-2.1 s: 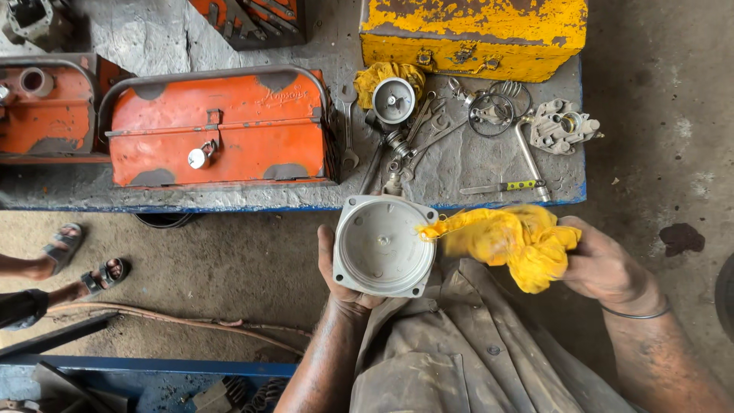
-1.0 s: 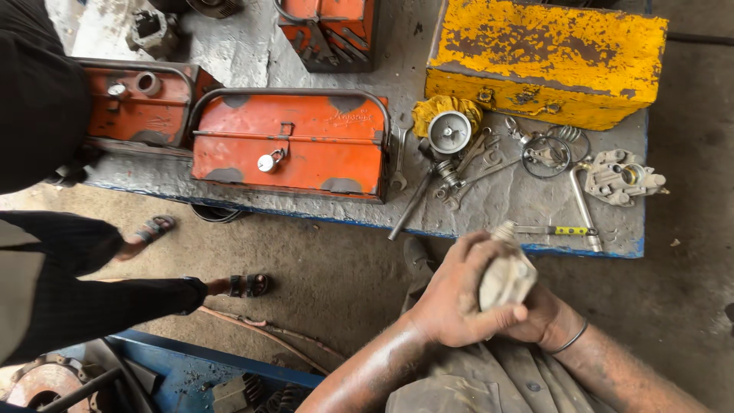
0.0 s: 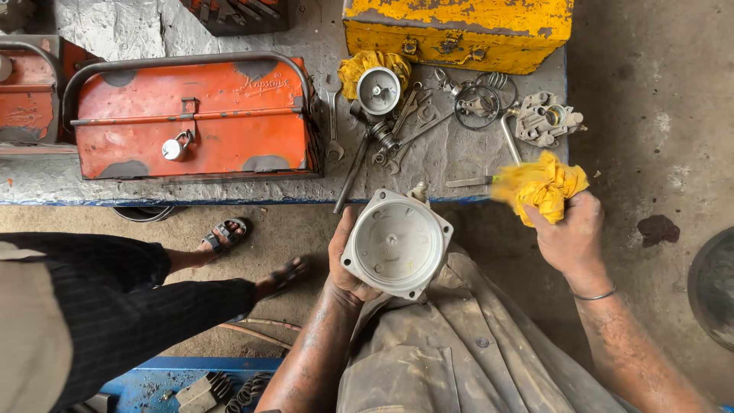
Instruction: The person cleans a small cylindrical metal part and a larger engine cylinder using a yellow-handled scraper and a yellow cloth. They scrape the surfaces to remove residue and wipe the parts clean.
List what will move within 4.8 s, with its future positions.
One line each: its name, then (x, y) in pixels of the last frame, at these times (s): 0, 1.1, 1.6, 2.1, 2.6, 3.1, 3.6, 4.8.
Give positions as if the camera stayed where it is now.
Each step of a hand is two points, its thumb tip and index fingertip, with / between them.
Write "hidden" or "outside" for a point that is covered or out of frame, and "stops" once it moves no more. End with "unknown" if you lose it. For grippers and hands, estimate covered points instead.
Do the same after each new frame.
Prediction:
round silver metal housing with square flange: (397, 243) (430, 238) (387, 238) (387, 258) (412, 254) (394, 245) (394, 234) (401, 242)
yellow cloth: (541, 188) (458, 267) (510, 241) (494, 221) (475, 214) (446, 217) (455, 204) (439, 205)
yellow-handled scraper: (482, 180) (482, 180) (482, 180) (482, 180) (482, 180) (482, 180) (484, 192) (596, 301)
left hand: (345, 210)/(403, 207) (420, 249)/(432, 203) (335, 197)/(403, 186) (342, 210)/(395, 196) (362, 216)/(417, 211) (350, 214)/(396, 212) (347, 207)/(394, 201) (348, 216)/(406, 208)
right hand: (526, 201)/(533, 188) (470, 271)/(455, 245) (535, 264)/(527, 257) (506, 255)/(482, 230) (487, 255)/(483, 251) (504, 206)/(506, 195) (494, 199)/(498, 195) (652, 315)/(626, 293)

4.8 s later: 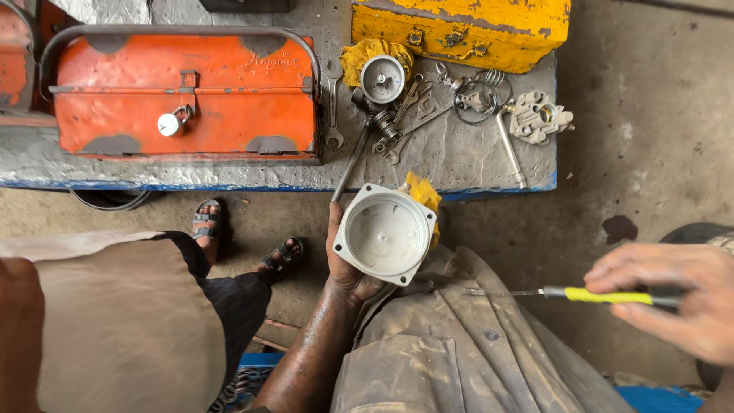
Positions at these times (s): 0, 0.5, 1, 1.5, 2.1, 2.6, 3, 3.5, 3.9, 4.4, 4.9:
round silver metal housing with square flange: (384, 234) (429, 268) (438, 265) (450, 258) (452, 262) stops
yellow cloth: (423, 197) (449, 222) (450, 218) (415, 220) (415, 224) (416, 227) (416, 229) (415, 230) (415, 231) (413, 233) hidden
yellow-handled scraper: (568, 294) (590, 359) (521, 304) (516, 203) (491, 212) (491, 213) (489, 219) (492, 225) (492, 224) (493, 223) (494, 241)
left hand: (329, 207)/(390, 200) (408, 214)/(442, 231) (406, 208)/(449, 219) (429, 208)/(467, 234) (435, 209)/(468, 233) (437, 210)/(468, 239) (437, 211)/(468, 239) (441, 210)/(467, 237) (442, 210)/(475, 242) (440, 212)/(470, 240) (444, 213)/(469, 241)
right hand: (620, 307)/(599, 286) (660, 346)/(625, 325) (513, 397)/(509, 395) (476, 222)/(478, 218) (461, 229)/(462, 223) (463, 230)/(463, 224) (464, 233)/(462, 228) (468, 237)/(466, 232) (467, 237)/(465, 232) (472, 241)/(471, 237) (474, 249)/(471, 245)

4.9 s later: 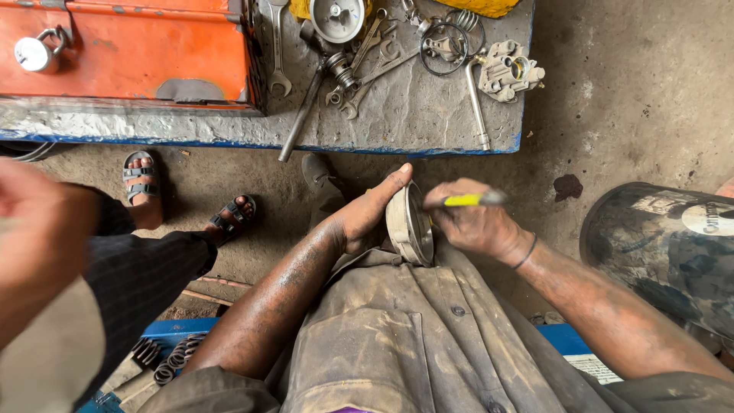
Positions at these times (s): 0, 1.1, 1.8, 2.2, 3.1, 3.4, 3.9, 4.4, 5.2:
yellow cloth: hidden (376, 181) (382, 183) (390, 177) (384, 176) (423, 182) (439, 242) hidden hidden
yellow-handled scraper: (450, 201) (446, 202) (450, 186) (452, 180) (436, 185) (503, 143) (451, 157) (452, 172) (450, 187)
left hand: (402, 168)/(426, 200) (408, 169)/(430, 190) (408, 171)/(424, 181) (412, 166)/(433, 191) (403, 167)/(424, 199) (386, 158)/(420, 191) (381, 161)/(415, 195) (390, 158)/(422, 200) (393, 159)/(425, 205)
right hand: (431, 210)/(429, 205) (437, 230)/(432, 222) (438, 222)/(437, 216) (439, 211)/(438, 202) (433, 224)/(426, 216) (453, 183)/(453, 177) (421, 177)/(425, 169) (421, 186)/(422, 180) (417, 194)/(419, 188)

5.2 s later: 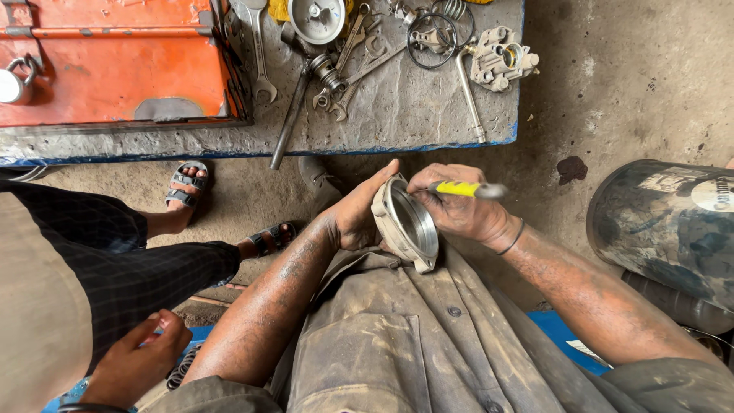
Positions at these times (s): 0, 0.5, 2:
right hand: (413, 196)/(414, 190) (416, 198)/(415, 191) (429, 207)/(425, 200)

